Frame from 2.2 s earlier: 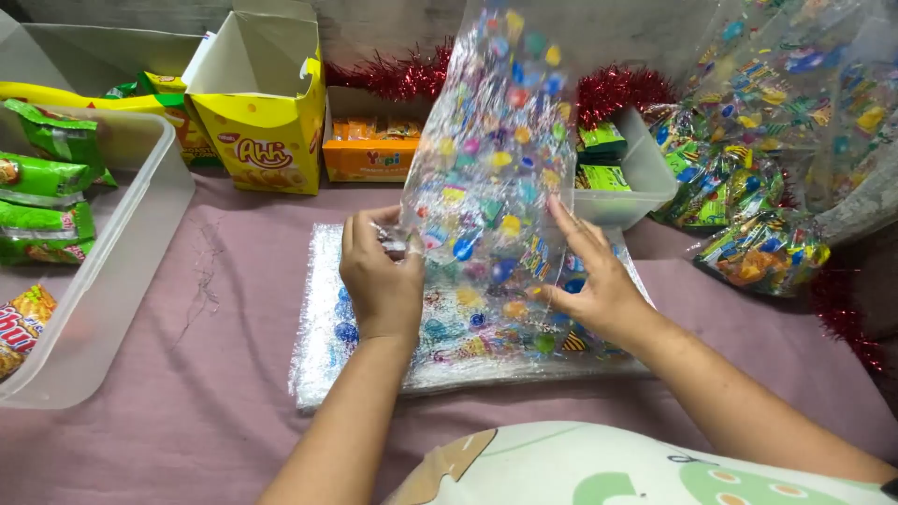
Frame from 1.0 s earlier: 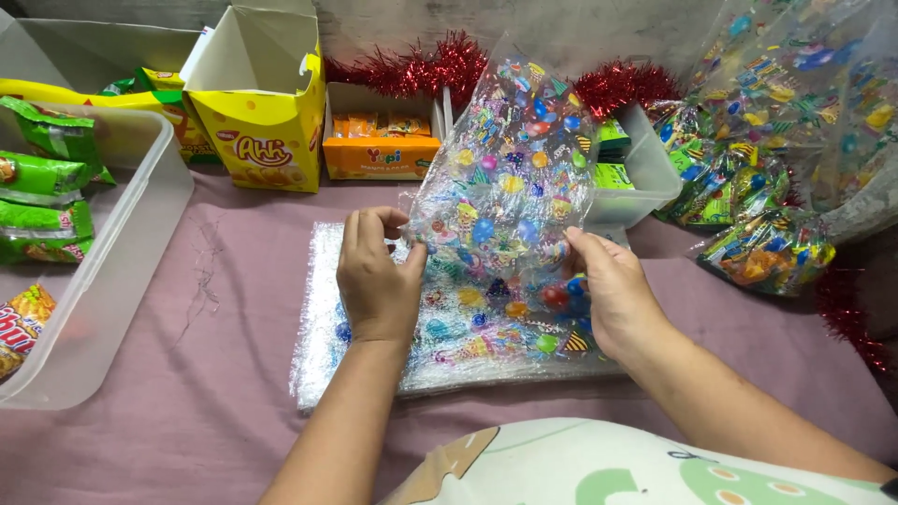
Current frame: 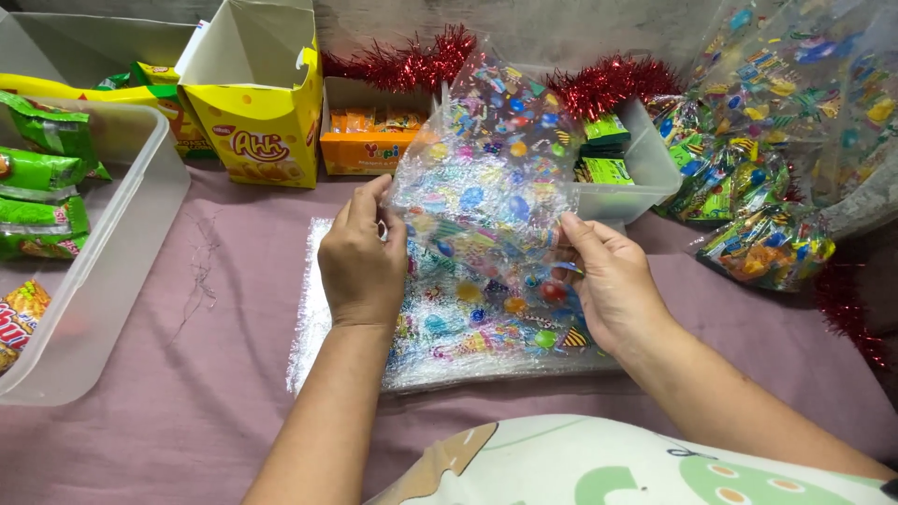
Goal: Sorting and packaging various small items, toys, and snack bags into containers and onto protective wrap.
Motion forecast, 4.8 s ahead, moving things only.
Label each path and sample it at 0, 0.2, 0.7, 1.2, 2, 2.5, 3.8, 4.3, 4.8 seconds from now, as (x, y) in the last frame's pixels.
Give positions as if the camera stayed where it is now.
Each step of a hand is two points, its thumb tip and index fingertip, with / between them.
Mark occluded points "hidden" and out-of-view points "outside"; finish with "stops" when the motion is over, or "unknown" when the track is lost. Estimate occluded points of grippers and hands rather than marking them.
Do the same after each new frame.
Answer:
left hand: (385, 212)/(386, 182) (387, 214)/(385, 197) (390, 240)/(381, 206) (399, 230)/(404, 226) (411, 231)/(393, 221) (400, 232)/(391, 227) (403, 239)/(406, 235) (407, 233)/(396, 218) (416, 231)/(420, 226)
right hand: (562, 215)/(553, 236) (562, 219)/(548, 225) (542, 243)/(566, 230) (567, 234)/(568, 232) (553, 226)/(573, 213) (576, 200)/(571, 228) (561, 221)/(570, 238) (553, 217)/(555, 234) (576, 214)/(570, 236)

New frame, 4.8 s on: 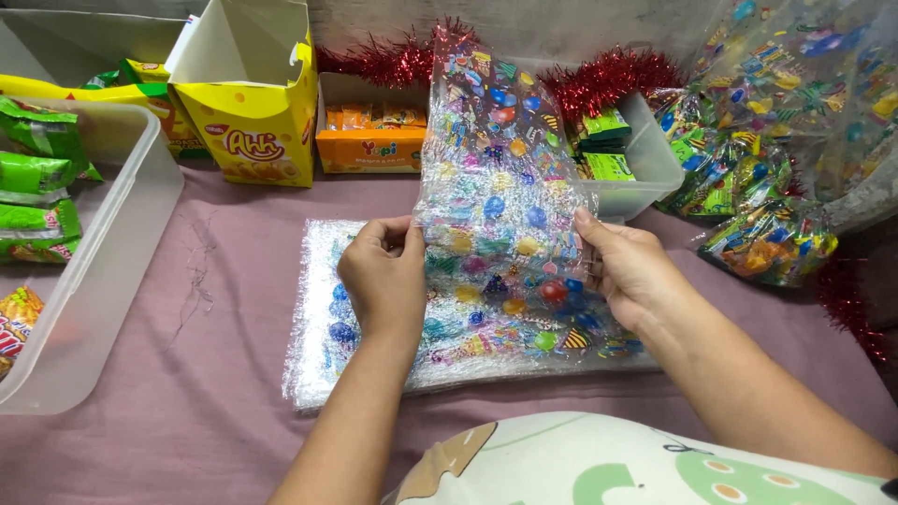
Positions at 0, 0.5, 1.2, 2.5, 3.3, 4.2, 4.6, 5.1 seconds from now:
clear balloon-print plastic bag: (500, 161) (475, 149) (489, 145) (491, 147) (484, 140) (501, 145) (509, 150) (505, 143)
left hand: (413, 231)/(418, 226) (422, 239)/(406, 234) (402, 245)/(391, 239) (415, 229)/(411, 237) (408, 246)/(388, 226) (409, 236)/(395, 212) (428, 227)/(416, 212) (417, 223)/(425, 233)
right hand: (578, 211)/(571, 234) (613, 196)/(561, 224) (567, 234)/(583, 219) (574, 224)/(594, 210) (568, 232)/(598, 176) (579, 204)/(574, 214) (600, 199)/(596, 214) (598, 199)/(593, 208)

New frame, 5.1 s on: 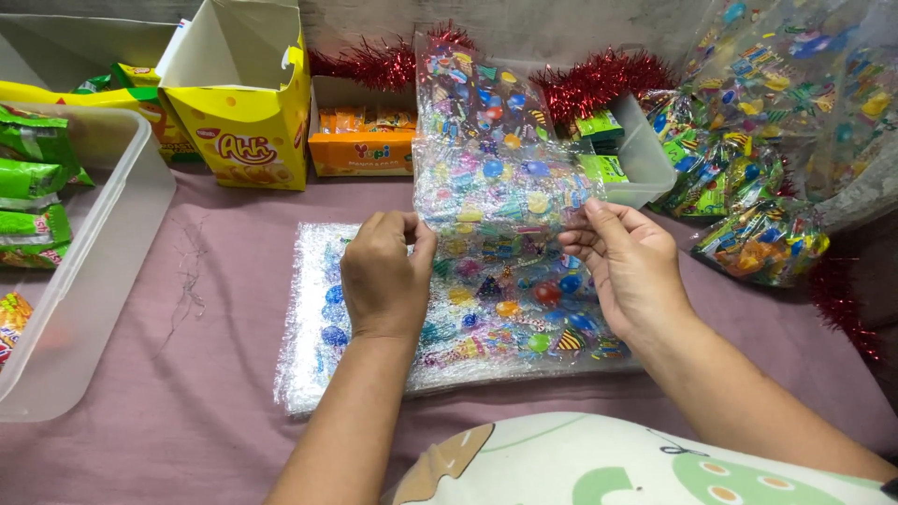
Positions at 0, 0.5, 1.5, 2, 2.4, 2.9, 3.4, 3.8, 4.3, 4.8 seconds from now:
clear balloon-print plastic bag: (497, 146) (495, 143) (495, 154) (483, 148) (486, 147) (499, 143) (484, 149) (476, 146) (482, 153) (491, 147)
left hand: (410, 226)/(417, 236) (410, 226)/(400, 219) (415, 235)/(406, 225) (407, 239)/(405, 243) (412, 239)/(411, 246) (460, 241)/(448, 251) (427, 252)/(430, 256) (418, 255)/(434, 254) (412, 247)/(428, 262) (419, 235)/(418, 241)
right hand: (590, 201)/(585, 211) (572, 203)/(571, 216) (588, 201)/(580, 218) (559, 234)/(597, 187) (563, 231)/(581, 167) (510, 221)/(487, 170) (576, 228)/(593, 171) (562, 226)/(572, 189) (577, 212)/(570, 219) (583, 209)/(576, 210)

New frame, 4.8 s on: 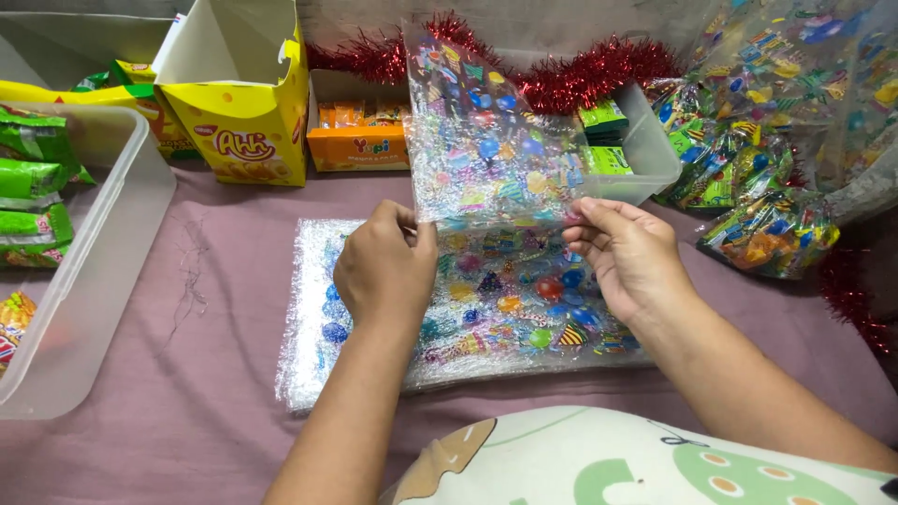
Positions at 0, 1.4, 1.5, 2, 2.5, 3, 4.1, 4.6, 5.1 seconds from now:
clear balloon-print plastic bag: (491, 140) (510, 137) (510, 138) (494, 130) (478, 135) (479, 138) (495, 145) (493, 122) (488, 124)
left hand: (418, 231)/(418, 237) (402, 219)/(394, 194) (405, 214)/(402, 191) (419, 218)/(402, 202) (398, 215)/(396, 218) (397, 216)/(395, 223) (407, 227)/(391, 198) (424, 202)/(426, 205) (418, 175)/(442, 183)
right hand: (586, 203)/(579, 204) (593, 166)/(600, 184) (596, 165)/(601, 185) (607, 164)/(579, 178) (582, 180)/(568, 191) (571, 200)/(561, 199) (586, 196)/(568, 201) stops

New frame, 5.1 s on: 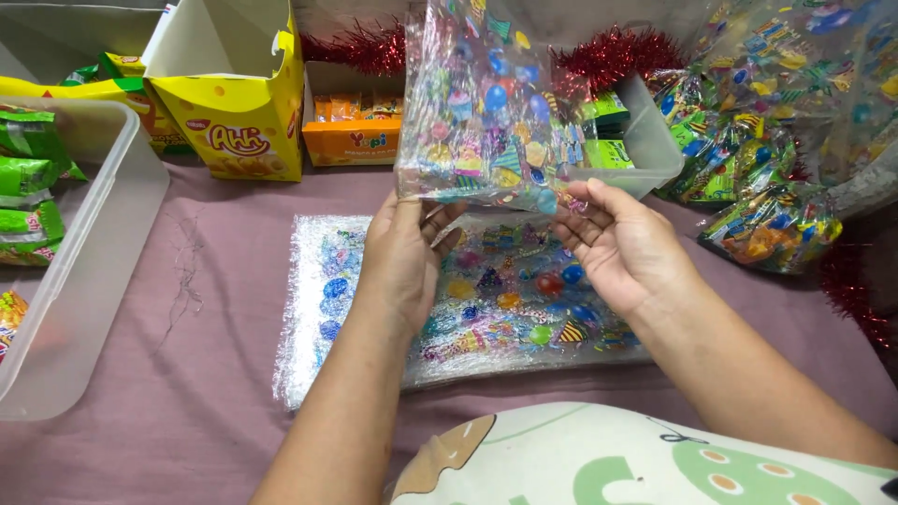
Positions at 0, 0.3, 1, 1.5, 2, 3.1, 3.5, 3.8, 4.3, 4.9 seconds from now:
clear balloon-print plastic bag: (485, 115) (487, 140) (492, 152) (518, 155) (520, 145) (543, 154) stops
left hand: (413, 169)/(438, 176) (421, 226)/(396, 192) (398, 236)/(401, 234) (430, 236)/(427, 230) (431, 224)/(434, 222) (454, 232)/(459, 233) (454, 234)/(454, 240) (456, 235)/(451, 238) (463, 233)/(463, 229) (470, 231)/(467, 243)
right hand: (591, 185)/(572, 190) (588, 185)/(566, 194) (584, 215)/(574, 216) (611, 227)/(602, 228) (610, 210)/(600, 213) (624, 205)/(619, 205) (629, 191)/(614, 196) (634, 194)/(619, 202) (631, 187)/(619, 198) (639, 175)/(651, 153)

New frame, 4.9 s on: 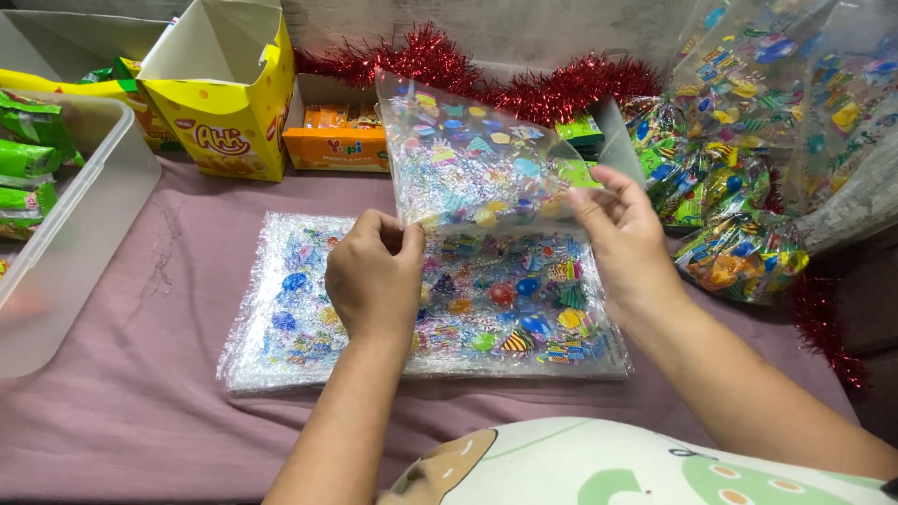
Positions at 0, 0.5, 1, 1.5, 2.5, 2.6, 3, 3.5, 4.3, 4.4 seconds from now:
clear balloon-print plastic bag: (480, 160) (501, 161) (468, 169) (507, 166) (461, 167) (461, 166) (456, 165) stops
left hand: (410, 234)/(406, 244) (467, 242)/(444, 254) (389, 229)/(385, 247) (450, 245)/(467, 253) (399, 240)/(402, 260) (399, 242)/(405, 262) (414, 256)/(415, 280) stops
right hand: (569, 190)/(590, 171) (503, 221)/(463, 170) (599, 205)/(567, 147) (501, 238)/(473, 239) (553, 228)/(558, 192) (552, 229)/(561, 193) (552, 232)/(557, 202) (554, 243)/(571, 201) (559, 226)/(555, 194) (554, 230)/(551, 196)

